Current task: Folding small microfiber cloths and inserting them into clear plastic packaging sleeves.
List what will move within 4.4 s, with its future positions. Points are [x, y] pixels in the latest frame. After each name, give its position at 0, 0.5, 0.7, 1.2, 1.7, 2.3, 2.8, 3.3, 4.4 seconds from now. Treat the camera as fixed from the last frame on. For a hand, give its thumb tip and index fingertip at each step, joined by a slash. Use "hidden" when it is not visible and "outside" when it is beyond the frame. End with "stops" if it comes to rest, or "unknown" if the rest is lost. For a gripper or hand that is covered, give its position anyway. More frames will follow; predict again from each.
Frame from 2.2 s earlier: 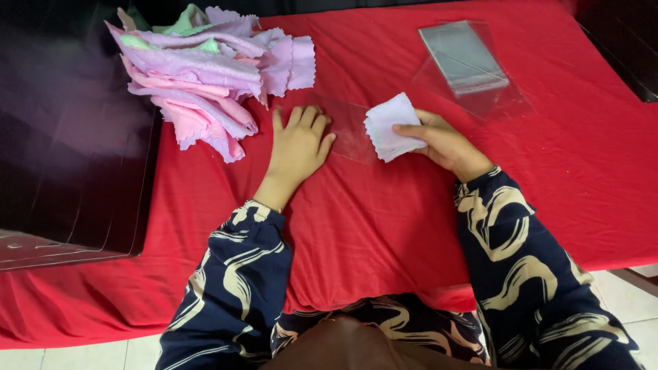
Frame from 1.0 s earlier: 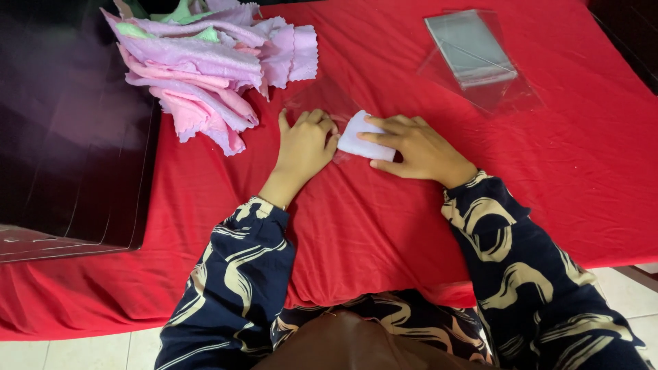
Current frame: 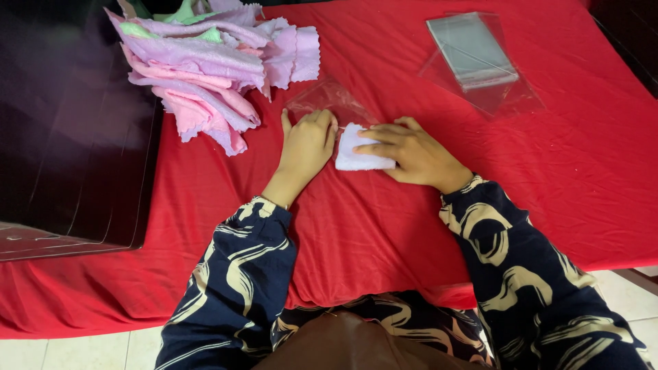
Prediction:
folded lilac microfiber cloth: [363, 149] [361, 136] [361, 136] [360, 134] [358, 132] [356, 132] [362, 132] [358, 119] [359, 113]
clear plastic sleeve: [331, 113] [330, 113] [331, 112] [334, 109] [340, 107] [338, 107] [350, 105] [354, 108] [357, 116]
left hand: [333, 128]/[331, 129] [334, 129]/[332, 129] [333, 127]/[331, 128] [335, 122]/[333, 120] [334, 142]/[334, 110] [332, 145]/[333, 107] [338, 140]/[343, 127] [347, 145]/[343, 139] [349, 141]/[353, 134]
right hand: [381, 166]/[359, 153] [377, 154]/[357, 136] [377, 153]/[358, 135] [354, 159]/[353, 132] [353, 166]/[354, 119] [358, 161]/[351, 134] [376, 156]/[375, 139] [372, 146]/[377, 132] [375, 138]/[369, 124]

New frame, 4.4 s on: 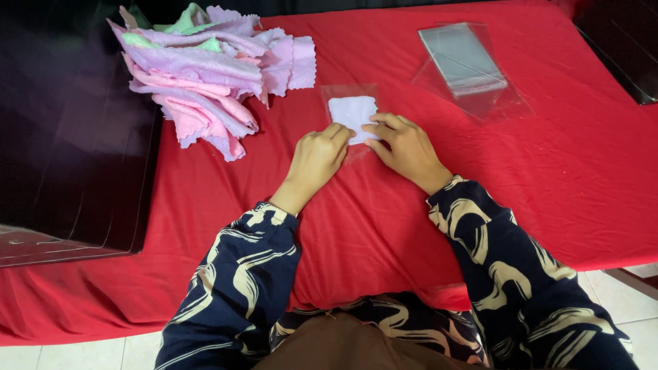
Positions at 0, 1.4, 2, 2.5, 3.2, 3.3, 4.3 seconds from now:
folded lilac microfiber cloth: [354, 118] [361, 127] [368, 146] [361, 144] [370, 154] [371, 153] [367, 141]
clear plastic sleeve: [352, 121] [363, 136] [368, 134] [368, 130] [374, 133] [374, 133] [370, 117]
left hand: [345, 145]/[349, 138] [340, 153]/[337, 150] [339, 122]/[336, 121] [369, 137]/[359, 114] [360, 128]/[356, 123] [360, 128]/[357, 125] [328, 120]/[336, 131]
right hand: [369, 142]/[364, 129] [391, 151]/[389, 142] [411, 124]/[409, 116] [387, 123]/[379, 126] [378, 129]/[377, 123] [382, 126]/[371, 120] [407, 120]/[397, 136]

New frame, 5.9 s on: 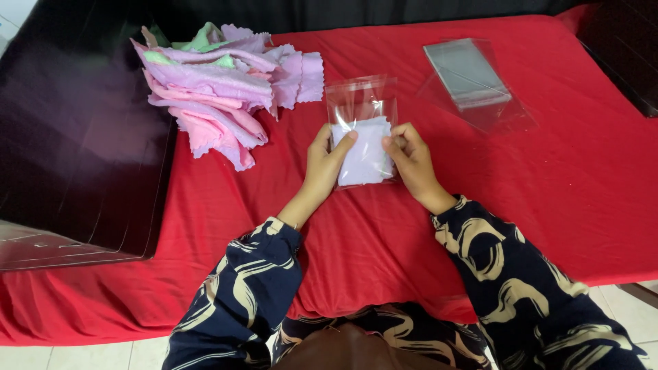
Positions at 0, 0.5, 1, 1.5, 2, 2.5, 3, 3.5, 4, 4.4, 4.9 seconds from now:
folded lilac microfiber cloth: [363, 152] [327, 116] [184, 108] outside outside outside outside outside outside outside hidden
clear plastic sleeve: [363, 132] [322, 94] [179, 93] outside outside outside outside outside outside outside hidden
lilac and green two-sided microfiber cloth: [212, 81] [212, 81] [212, 81] [212, 81] [212, 81] [221, 58] outside [395, 170] [382, 134] [371, 154] [369, 153]
left hand: [354, 134]/[348, 134] [304, 106]/[286, 90] unknown
right hand: [387, 138]/[391, 140] [394, 133]/[383, 140] [390, 136]/[382, 141] [391, 137]/[382, 142] [390, 132]/[380, 139] [391, 131]/[378, 139] [394, 128]/[381, 138] [400, 135]/[416, 93] [431, 122]/[442, 113] [432, 109]/[435, 93] [422, 114]/[420, 109]

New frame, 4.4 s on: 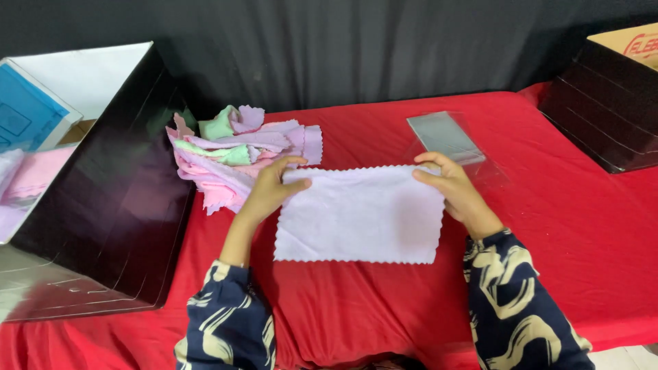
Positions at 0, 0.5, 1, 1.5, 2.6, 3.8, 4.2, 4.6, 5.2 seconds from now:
left hand: [308, 185]/[306, 162] [300, 190]/[302, 177] [358, 216]/[356, 197] [331, 198]/[319, 182] [346, 207]/[337, 185] [358, 218]/[360, 196] [348, 209]/[344, 191] [337, 201]/[337, 179] [335, 201]/[331, 186]
right hand: [416, 173]/[418, 160] [410, 176]/[408, 172] [359, 214]/[359, 195] [387, 193]/[398, 175] [372, 208]/[376, 188] [360, 220]/[360, 194] [372, 207]/[372, 188] [373, 203]/[379, 182] [384, 197]/[384, 180]

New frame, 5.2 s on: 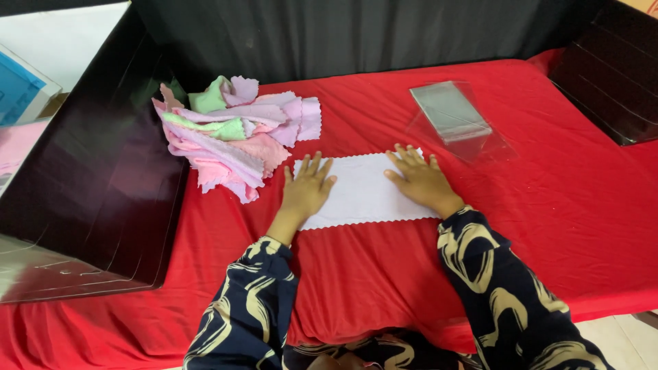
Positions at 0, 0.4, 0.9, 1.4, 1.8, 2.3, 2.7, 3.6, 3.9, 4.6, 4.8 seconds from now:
lilac and green two-sided microfiber cloth: [364, 189] [363, 188] [363, 188] [366, 190] [367, 139] [362, 174] stops
left hand: [335, 176]/[331, 161] [345, 181]/[341, 160] [338, 178]/[333, 162] [309, 180]/[306, 174] [302, 153]/[294, 137] [314, 188]/[311, 194] [357, 190]/[356, 164] [357, 186]/[359, 168] [350, 180]/[348, 164] [310, 182]/[305, 162] [300, 187]/[299, 174]
right hand: [386, 172]/[386, 154] [377, 174]/[379, 156] [387, 170]/[388, 153] [408, 164]/[418, 158] [430, 134]/[438, 127] [424, 194]/[427, 192] [371, 181]/[366, 164] [367, 182]/[367, 160] [376, 173]/[377, 157] [410, 169]/[413, 155] [414, 173]/[413, 163]

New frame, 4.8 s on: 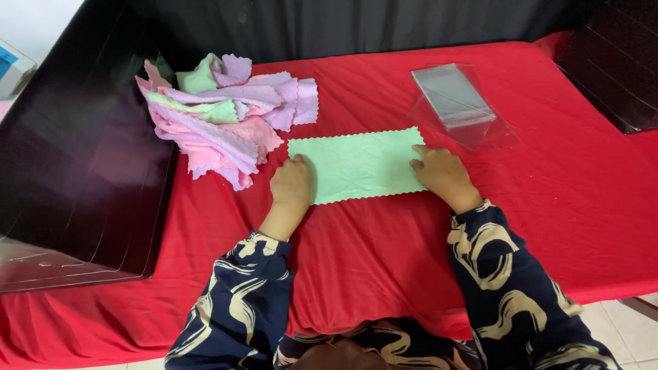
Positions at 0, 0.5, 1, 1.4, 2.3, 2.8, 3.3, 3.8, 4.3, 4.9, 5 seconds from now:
lilac and green two-sided microfiber cloth: [360, 165] [372, 168] [383, 166] stops
left hand: [297, 174]/[296, 161] [331, 172]/[329, 148] [356, 171]/[353, 157] [358, 172]/[348, 155] [357, 174]/[342, 152] [356, 172]/[344, 150] [354, 170]/[344, 150] [359, 182]/[343, 151] [359, 178]/[343, 153] [360, 163]/[343, 144] [362, 169]/[344, 150]
right hand: [414, 162]/[414, 151] [369, 162]/[368, 140] [366, 169]/[361, 145] [361, 171]/[358, 149] [366, 180]/[366, 156] [364, 177]/[362, 157] [355, 180]/[356, 156] [368, 184]/[366, 147] [369, 184]/[367, 149] [370, 187]/[372, 152] [370, 187]/[373, 152]

